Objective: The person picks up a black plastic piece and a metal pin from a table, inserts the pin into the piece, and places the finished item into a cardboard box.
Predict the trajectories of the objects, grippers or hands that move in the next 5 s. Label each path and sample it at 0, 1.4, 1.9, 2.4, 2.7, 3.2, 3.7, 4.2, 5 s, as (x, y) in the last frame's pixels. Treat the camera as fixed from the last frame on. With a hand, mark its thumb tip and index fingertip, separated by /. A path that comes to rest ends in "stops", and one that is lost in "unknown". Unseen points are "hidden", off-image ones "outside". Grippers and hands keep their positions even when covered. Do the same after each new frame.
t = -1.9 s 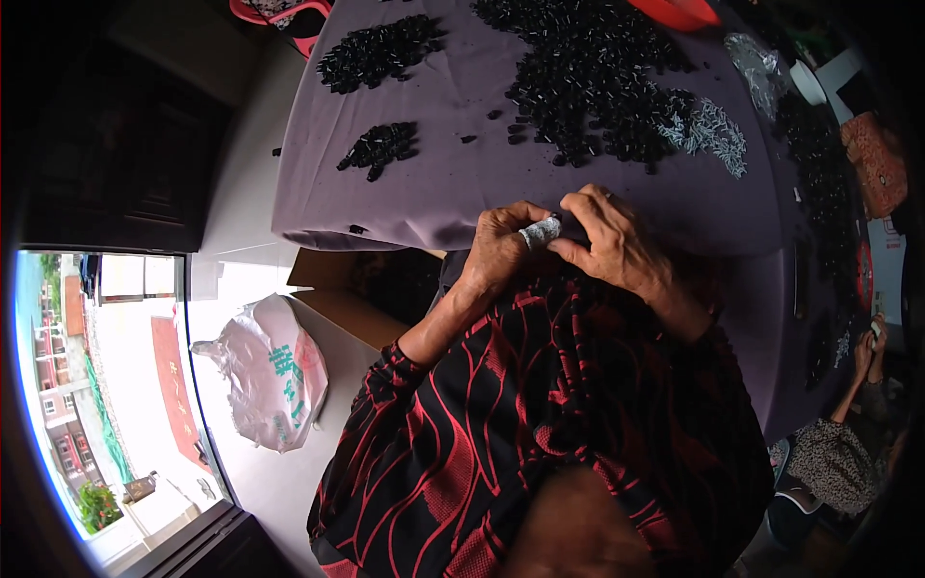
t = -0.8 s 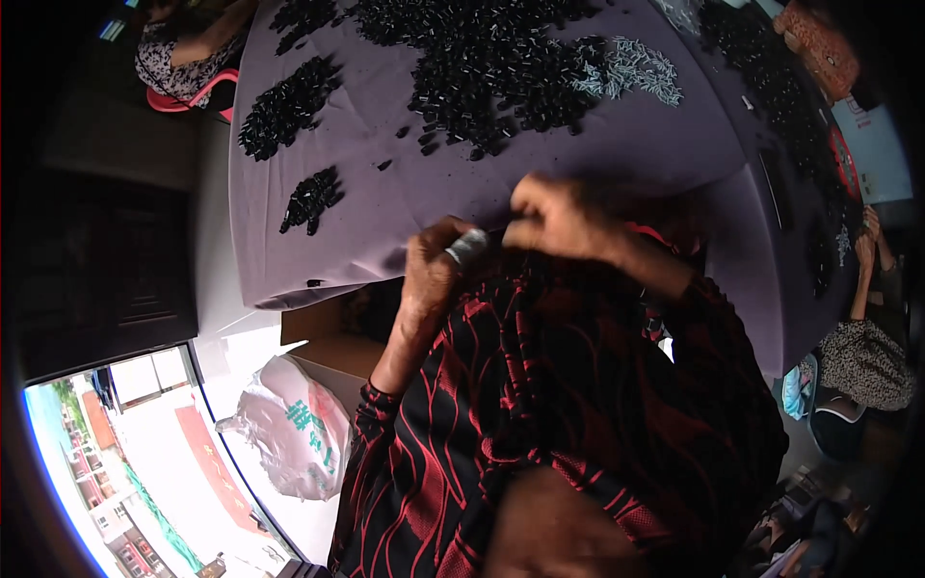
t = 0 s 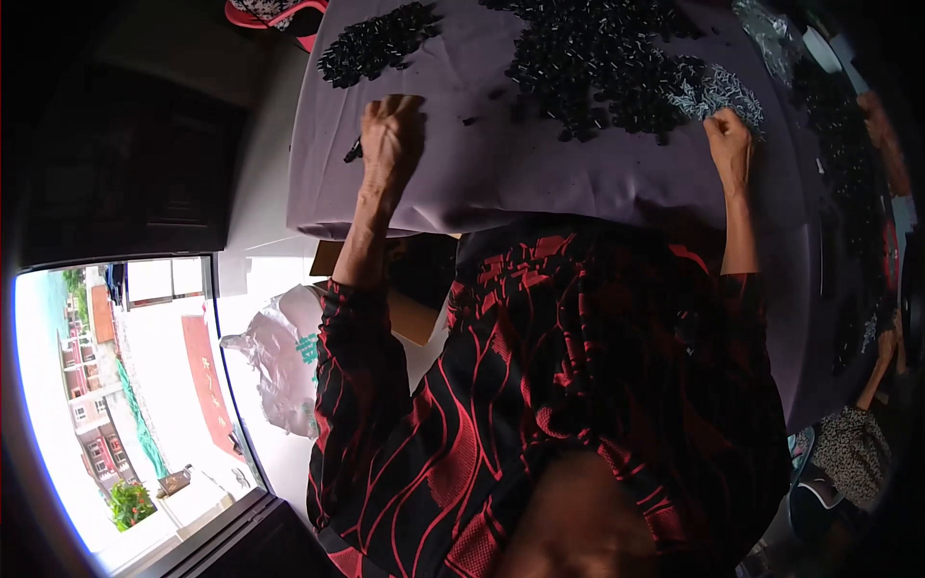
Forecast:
black plastic piece: hidden (541, 193) (546, 212) (532, 200) (525, 197) (537, 199) (535, 203) (528, 200) (528, 197)
black plastic cap: hidden hidden hidden hidden hidden (564, 136) (564, 136) (548, 154) (535, 188)
left hand: (434, 127)/(438, 112) (548, 202)/(552, 200) (546, 227)/(551, 221) (540, 214)/(542, 210) (534, 210)/(537, 209) (539, 210)/(544, 209) (540, 214)/(544, 213) (532, 212)/(537, 210) (536, 210)/(540, 204)
right hand: (720, 127)/(725, 132) (567, 198)/(566, 193) (513, 101)/(515, 99) (524, 113)/(527, 109) (615, 118)/(615, 113) (580, 106)/(580, 99) (572, 120)/(567, 113) (564, 167)/(558, 158) (547, 198)/(547, 194)

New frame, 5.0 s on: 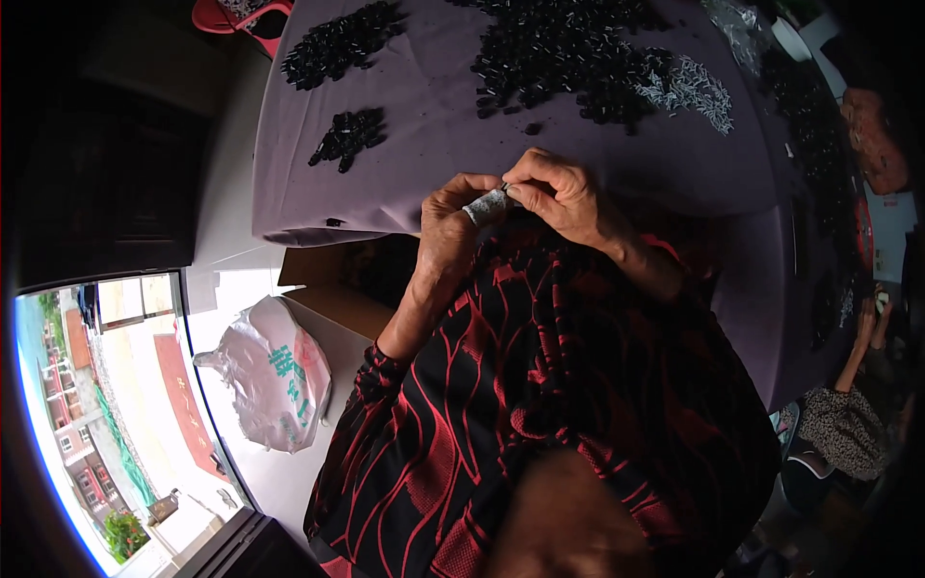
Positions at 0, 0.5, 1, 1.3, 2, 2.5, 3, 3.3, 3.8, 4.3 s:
black plastic piece: (503, 194) (511, 199) (518, 205) (522, 208) hidden hidden hidden hidden hidden hidden
black plastic piece: hidden hidden hidden hidden hidden hidden (522, 148) (539, 174) (545, 216) (529, 198)
small metal pin: hidden hidden hidden hidden hidden hidden (556, 153) (546, 169) (548, 210) (536, 192)
left hand: (512, 208)/(516, 201) (519, 228)/(524, 231) (523, 233)/(521, 240) (510, 221)/(506, 226) (435, 128)/(435, 119) (505, 124)/(513, 112) (511, 158)/(528, 150) (540, 182)/(542, 177) (551, 224)/(546, 221) (533, 213)/(532, 210)
right hand: (523, 194)/(523, 191) (521, 240)/(537, 213) (521, 249)/(540, 231) (551, 212)/(570, 197) (678, 120)/(684, 124) (687, 141)/(681, 134) (575, 164)/(578, 157) (563, 181)/(568, 177) (564, 225)/(572, 223) (555, 144)/(545, 132)

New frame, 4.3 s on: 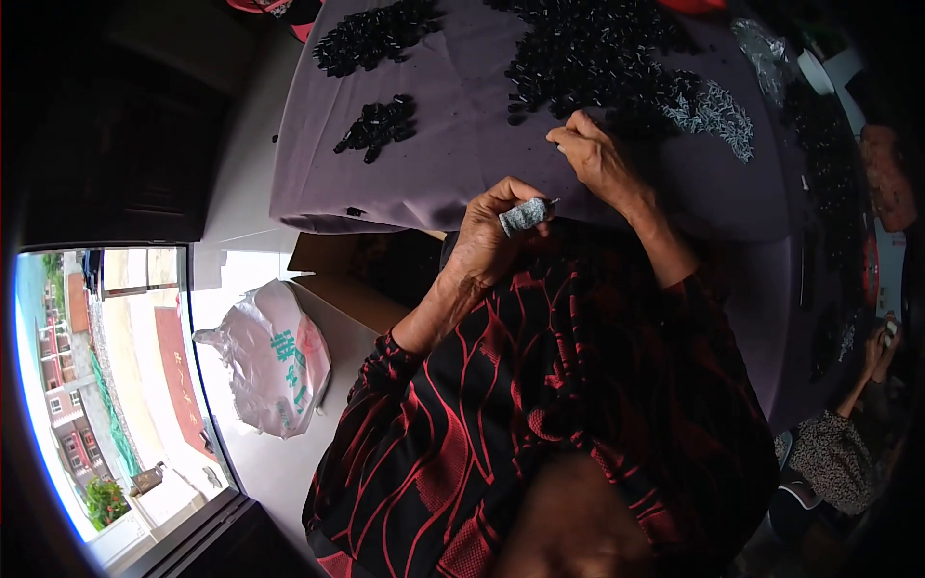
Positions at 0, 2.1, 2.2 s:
black plastic cap: (556, 142) (565, 207) (566, 211)
right hand: (579, 156)/(570, 143) (566, 231)/(572, 211) (565, 236)/(574, 214)

